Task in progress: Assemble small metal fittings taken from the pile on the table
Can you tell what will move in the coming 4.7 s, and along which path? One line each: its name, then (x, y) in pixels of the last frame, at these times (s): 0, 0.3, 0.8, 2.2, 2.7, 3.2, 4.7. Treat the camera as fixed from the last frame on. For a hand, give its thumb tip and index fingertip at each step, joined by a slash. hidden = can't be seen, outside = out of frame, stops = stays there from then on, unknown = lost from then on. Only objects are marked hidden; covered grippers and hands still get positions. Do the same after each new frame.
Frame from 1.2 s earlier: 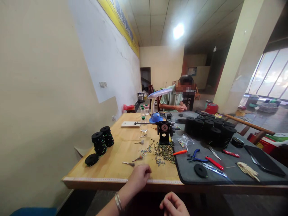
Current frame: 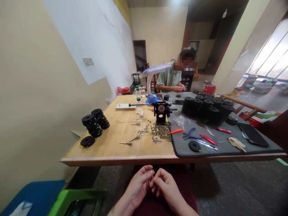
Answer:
left hand: (153, 172)/(151, 168) (153, 172)/(151, 168) (154, 172)/(151, 168) (143, 163)/(141, 167) (149, 165)/(149, 172) (150, 168)/(148, 175) (136, 152)/(136, 157)
right hand: (153, 177)/(156, 181) (152, 177)/(156, 181) (153, 174)/(156, 180) (160, 174)/(158, 178) (166, 169)/(163, 163) (149, 176)/(152, 180) (153, 169)/(158, 173)

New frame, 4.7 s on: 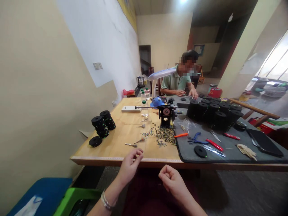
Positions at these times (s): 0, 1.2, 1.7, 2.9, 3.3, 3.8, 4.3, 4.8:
thin stick with dark tuft of stoppers: (132, 145) (155, 186) (156, 186) (154, 185) (151, 181) (151, 183) (150, 182) (148, 178)
left hand: (141, 154)/(141, 159) (158, 180)/(152, 183) (160, 183)/(152, 186) (158, 178)/(154, 181) (157, 179)/(155, 182) (158, 182)/(157, 186) (158, 182)/(158, 186) (154, 173)/(154, 176)
right hand: (158, 172)/(162, 177) (158, 174)/(161, 181) (156, 176)/(160, 181) (156, 177)/(160, 185) (157, 176)/(160, 183) (160, 173)/(162, 179) (160, 173)/(162, 180) (160, 186)/(161, 188)

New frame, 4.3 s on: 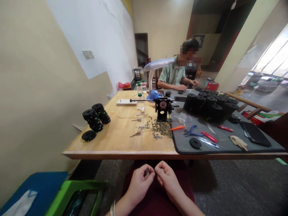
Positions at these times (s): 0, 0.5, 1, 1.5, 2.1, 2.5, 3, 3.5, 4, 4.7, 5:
thin stick with dark tuft of stoppers: (146, 174) (143, 171) (143, 177) (142, 172) (131, 144) (126, 131) stops
thin stick with orange-centred tuft of stoppers: (137, 134) (137, 134) (137, 134) (137, 134) (137, 134) (137, 134) (139, 134) (148, 161) (153, 167) (153, 169) (150, 171)
left hand: (154, 173)/(154, 177) (150, 166)/(150, 167) (152, 175)/(153, 171) (151, 169)/(150, 174) (134, 147)/(134, 150) (125, 133)/(129, 131) (135, 136)/(139, 134) (149, 163)/(145, 165) (155, 171)/(149, 173) (157, 173)/(150, 174) (156, 170)/(154, 171)
right hand: (156, 165)/(158, 171) (156, 177)/(157, 179) (156, 174)/(158, 176) (154, 167)/(152, 165) (153, 168)/(157, 172) (158, 164)/(161, 168) (160, 163)/(162, 168) (158, 164)/(160, 170) (157, 165)/(160, 171) (155, 167)/(157, 172) (155, 166)/(158, 172)

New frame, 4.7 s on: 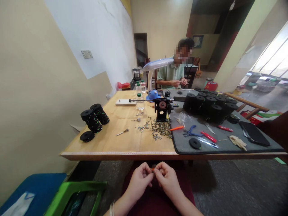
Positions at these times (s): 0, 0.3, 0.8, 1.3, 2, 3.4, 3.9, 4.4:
thin stick with orange-centred tuft of stoppers: (153, 170) (149, 172) (146, 170) (146, 170) (149, 174) (142, 167) (143, 170) (143, 170)
left hand: (156, 174)/(149, 175) (156, 171)/(153, 172) (154, 168)/(151, 172) (152, 169)/(151, 172) (153, 173)/(154, 176) (150, 164)/(149, 164) (153, 175)/(154, 171) (152, 168)/(152, 171)
right hand: (154, 168)/(157, 173) (155, 167)/(157, 173) (155, 169)/(158, 176) (154, 171)/(158, 178) (156, 167)/(157, 172) (158, 177)/(159, 178) (158, 173)/(160, 176) (157, 166)/(154, 166)

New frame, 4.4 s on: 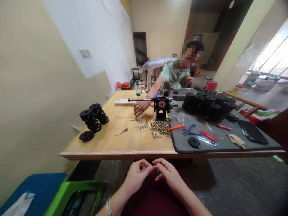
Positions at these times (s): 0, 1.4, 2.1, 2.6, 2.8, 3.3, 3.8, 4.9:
thin stick with dark tuft of stoppers: (123, 131) (125, 130) (150, 173) (154, 174) (153, 174) (153, 174) stops
thin stick with orange-centred tuft of stoppers: (142, 169) (131, 139) stops
left hand: (152, 166)/(151, 170) (124, 130)/(125, 131) (153, 169)/(148, 171) (156, 169)/(151, 174) (156, 170)/(151, 175) (156, 169)/(153, 169) (154, 168)/(151, 170) (155, 169)/(152, 171)

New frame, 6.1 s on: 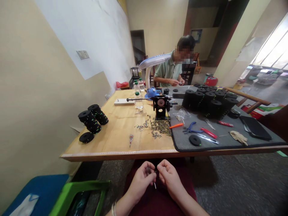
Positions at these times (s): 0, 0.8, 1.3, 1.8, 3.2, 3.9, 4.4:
thin stick with dark tuft of stoppers: (152, 176) (145, 169) (140, 167) (142, 167) (152, 175) stops
left hand: (156, 174)/(154, 171) (153, 167)/(153, 168) (149, 166)/(148, 166) (154, 165)/(152, 171) (156, 170)/(150, 169) (156, 173)/(150, 174) (157, 170)/(154, 170)
right hand: (158, 164)/(160, 170) (155, 174)/(157, 177) (158, 171)/(160, 174) (157, 166)/(156, 171) (156, 163)/(159, 169) (153, 167)/(156, 171) (155, 164)/(158, 170)

